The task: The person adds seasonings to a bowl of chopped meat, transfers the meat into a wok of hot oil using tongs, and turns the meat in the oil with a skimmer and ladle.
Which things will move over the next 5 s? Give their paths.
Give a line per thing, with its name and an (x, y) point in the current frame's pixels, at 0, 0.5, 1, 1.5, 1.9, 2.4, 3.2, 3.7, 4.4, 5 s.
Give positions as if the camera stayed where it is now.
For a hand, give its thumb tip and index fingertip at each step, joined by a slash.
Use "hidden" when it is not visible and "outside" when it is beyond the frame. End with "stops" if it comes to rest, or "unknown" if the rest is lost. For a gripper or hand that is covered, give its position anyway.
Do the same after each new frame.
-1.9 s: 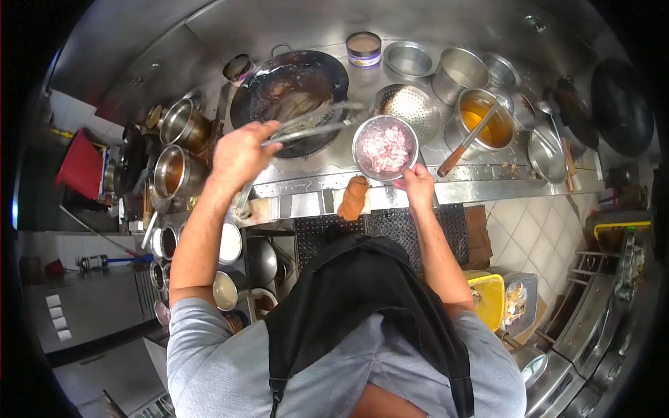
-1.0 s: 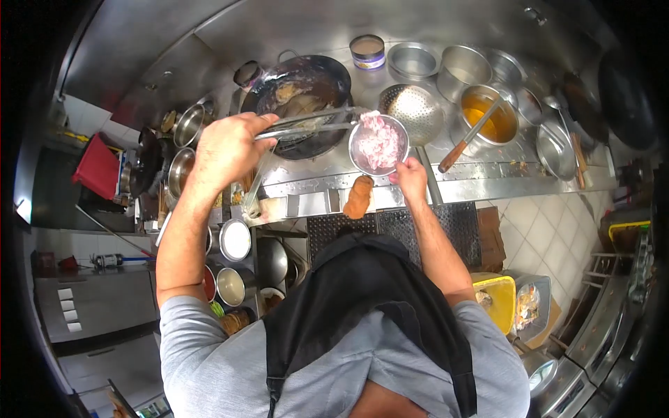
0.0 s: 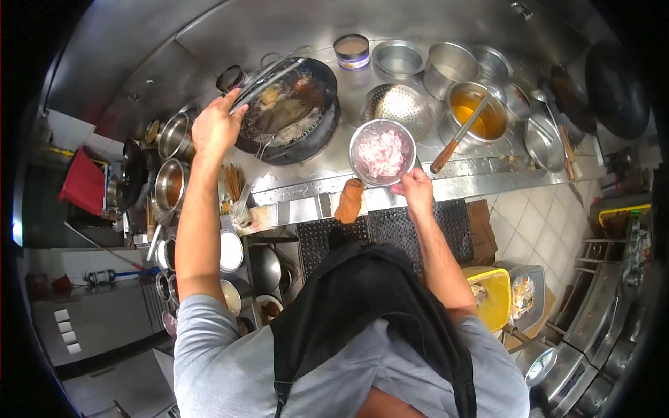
metal tongs: (268, 77) (347, 144) (312, 146) (273, 128) (224, 94) (224, 116) (296, 140) (249, 100) (301, 150) (288, 139)
small steel bowl: (382, 153) (382, 154) (359, 147) (344, 139) (344, 132) (366, 143) (366, 148) stops
chopped meat pieces: (382, 154) (383, 157) (363, 147) (343, 139) (343, 135) (365, 146) (368, 148) stops
left hand: (246, 108)/(239, 91) (312, 161)/(315, 138) (281, 154)/(283, 132) (246, 144)/(248, 126) (200, 115)/(200, 100) (215, 134)/(209, 126) (266, 156)/(269, 135) (235, 115)/(231, 105) (272, 167)/(275, 144) (254, 156)/(258, 134)
right hand: (403, 174)/(401, 178) (405, 175)/(406, 184) (383, 168)/(384, 176) (368, 160)/(367, 167) (365, 152)/(364, 159) (385, 163)/(386, 171) (389, 168)/(390, 176) stops

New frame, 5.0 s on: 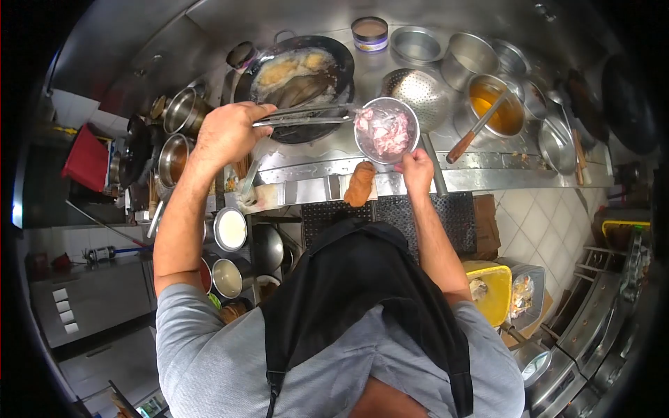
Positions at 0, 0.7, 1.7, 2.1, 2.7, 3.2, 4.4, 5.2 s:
metal tongs: (304, 115) (270, 61) (332, 129) (286, 74) (321, 82) (355, 131) (230, 81) (309, 122)
small steel bowl: (387, 130) (392, 134) (395, 129) (390, 127) (403, 133) (403, 128) (379, 122) (382, 123)
chopped meat pieces: (387, 133) (394, 139) (396, 133) (391, 131) (404, 136) (407, 131) (380, 127) (383, 127)
left hand: (267, 131)/(272, 108) (258, 74)/(252, 66) (299, 138)/(304, 118) (258, 89)/(258, 72) (296, 101)/(294, 82) (322, 145)/(326, 123) (220, 111)/(210, 101) (277, 135)/(282, 114)

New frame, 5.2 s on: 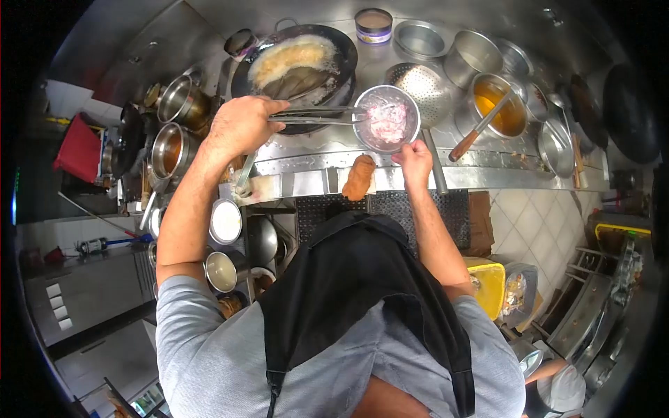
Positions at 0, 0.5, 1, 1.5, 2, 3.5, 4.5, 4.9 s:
metal tongs: (314, 115) (307, 111) (330, 112) (302, 78) (298, 54) (264, 35) (273, 54) (334, 114)
small steel bowl: (386, 118) (374, 112) (375, 116) (379, 112) (395, 117) (368, 84) (385, 105) (376, 113)
chopped meat pieces: (387, 122) (378, 117) (380, 120) (378, 118) (397, 124) (379, 97) (393, 116) (384, 116)
left hand: (280, 127)/(285, 106) (274, 123)/(279, 102) (291, 116)/(306, 94) (269, 87)/(277, 66) (281, 73)/(276, 60) (232, 49)/(233, 33) (254, 69)/(253, 52) (303, 131)/(307, 109)
right hand: (404, 142)/(404, 151) (395, 137)/(395, 144) (398, 141)/(399, 149) (399, 137)/(396, 141) (413, 143)/(411, 149) (390, 110)/(389, 116) (405, 134)/(403, 138) (397, 137)/(395, 143)

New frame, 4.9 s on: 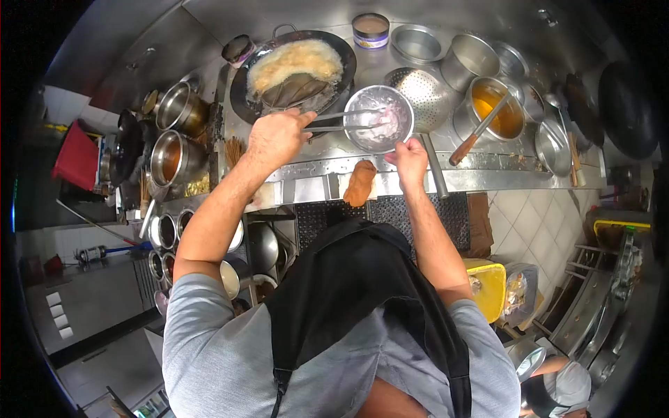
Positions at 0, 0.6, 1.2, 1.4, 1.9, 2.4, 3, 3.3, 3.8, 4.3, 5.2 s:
metal tongs: (338, 121) (231, 93) (267, 83) (297, 153) (384, 176) (397, 231) (283, 189) (274, 183) (269, 174) stops
small steel bowl: (378, 119) (377, 127) (396, 157) (443, 215) (402, 406) (398, 406) hidden hidden hidden hidden hidden
chopped meat pieces: (384, 121) (295, 64) (295, 64) (295, 64) (295, 64) (295, 64) (295, 64) (295, 64) (295, 64) (295, 64) (293, 77)
wire mesh skimmer: (294, 91) (294, 91) (294, 91) (294, 91) (294, 91) (294, 91) (294, 91) (294, 91) (294, 91) (286, 93) (298, 77)
left hand: (306, 139)/(311, 116) (212, 113)/(206, 103) (248, 133)/(237, 118) (326, 179)/(319, 151) (393, 232)/(411, 206) (340, 248)/(346, 231) (281, 204)/(287, 207) (283, 200)/(290, 205) (273, 196)/(262, 196) (246, 178)/(242, 161) (221, 138)/(231, 123)
right hand: (398, 143)/(397, 149) (402, 151)/(402, 158) (416, 185)/(413, 184) (439, 234)/(435, 234) (383, 397)/(384, 395) (416, 352)/(412, 345) (294, 230)/(298, 230) (303, 235)/(302, 229) (419, 216)/(419, 218) (403, 259)/(404, 260) (397, 253)/(402, 249)

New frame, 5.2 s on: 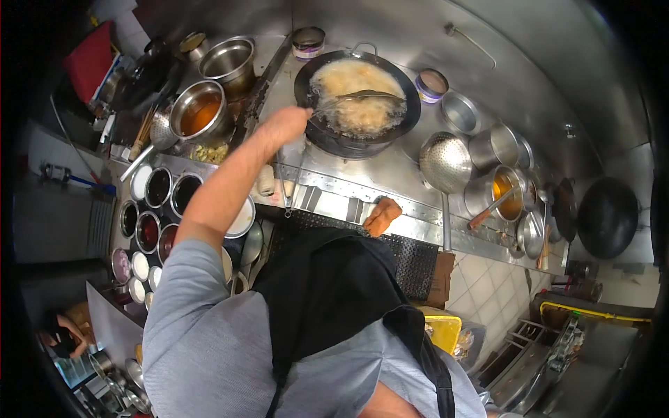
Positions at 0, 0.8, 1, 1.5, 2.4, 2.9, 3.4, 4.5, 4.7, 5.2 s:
chopped meat pieces: (359, 96) (359, 92) (359, 92) (359, 92) (359, 92) (359, 92) (359, 92) (359, 92) (374, 110) (381, 116)
wire mesh skimmer: (364, 98) (353, 108) (353, 108) (353, 108) (353, 108) (353, 108) (353, 108) (342, 88) (347, 103) (356, 111)
wooden-handled ladle: (492, 207) (492, 207) (492, 207) (492, 207) (492, 207) (492, 207) (496, 206) (403, 156) (401, 159) (410, 165)
left hand: (296, 122)/(309, 113) (360, 228)/(362, 221) (309, 285)/(306, 283) (273, 298)/(273, 295) (267, 298)/(266, 301) (272, 278)/(274, 278) (288, 193)/(287, 183) (270, 123)/(280, 118) (284, 144)/(292, 140) (291, 160)/(300, 155)
right hand: (384, 287)/(387, 285) (409, 296)/(405, 295) (419, 294)/(416, 294) (387, 302)/(388, 303) (376, 319)/(376, 320) (460, 266)/(458, 262) (492, 206)/(487, 207) (397, 188)/(393, 180) (396, 189)/(391, 180) (409, 191)/(399, 180)

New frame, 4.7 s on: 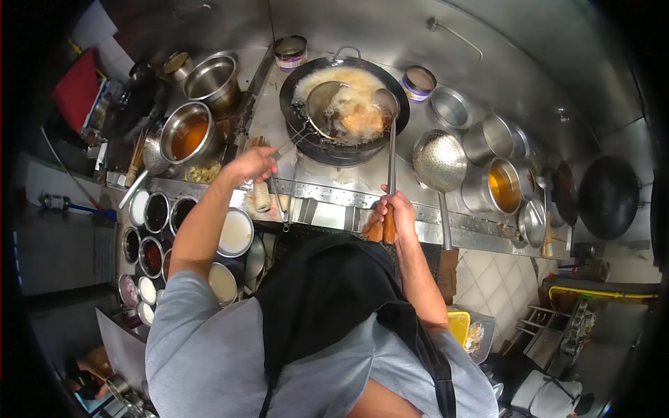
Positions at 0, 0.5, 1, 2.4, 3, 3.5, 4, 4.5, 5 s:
chopped meat pieces: (361, 117) (368, 123) (364, 115) (348, 111) (347, 109) (348, 99) (348, 94) (327, 101) (215, 380)
wire mesh skimmer: (334, 110) (345, 117) (350, 120) (346, 113) (344, 112) (347, 106) (344, 101) (316, 93) (189, 293)
wooden-handled ladle: (392, 165) (402, 171) (394, 169) (393, 178) (389, 176) (412, 172) (497, 223) (498, 208) hidden
left hand: (273, 162)/(281, 156) (282, 177)/(290, 172) (289, 187)/(297, 179) (281, 205)/(289, 190) (280, 203)/(288, 189) (289, 194)/(297, 181) (296, 196)/(302, 182) (337, 238)/(331, 217) (339, 415)/(319, 407)
right hand: (389, 197)/(383, 187) (401, 199)/(391, 188) (395, 203)/(385, 191) (384, 220)/(380, 208) (382, 219)/(377, 206) (400, 217)/(398, 202) (484, 232)/(485, 227) (489, 218)/(498, 214) (410, 238)/(407, 218)

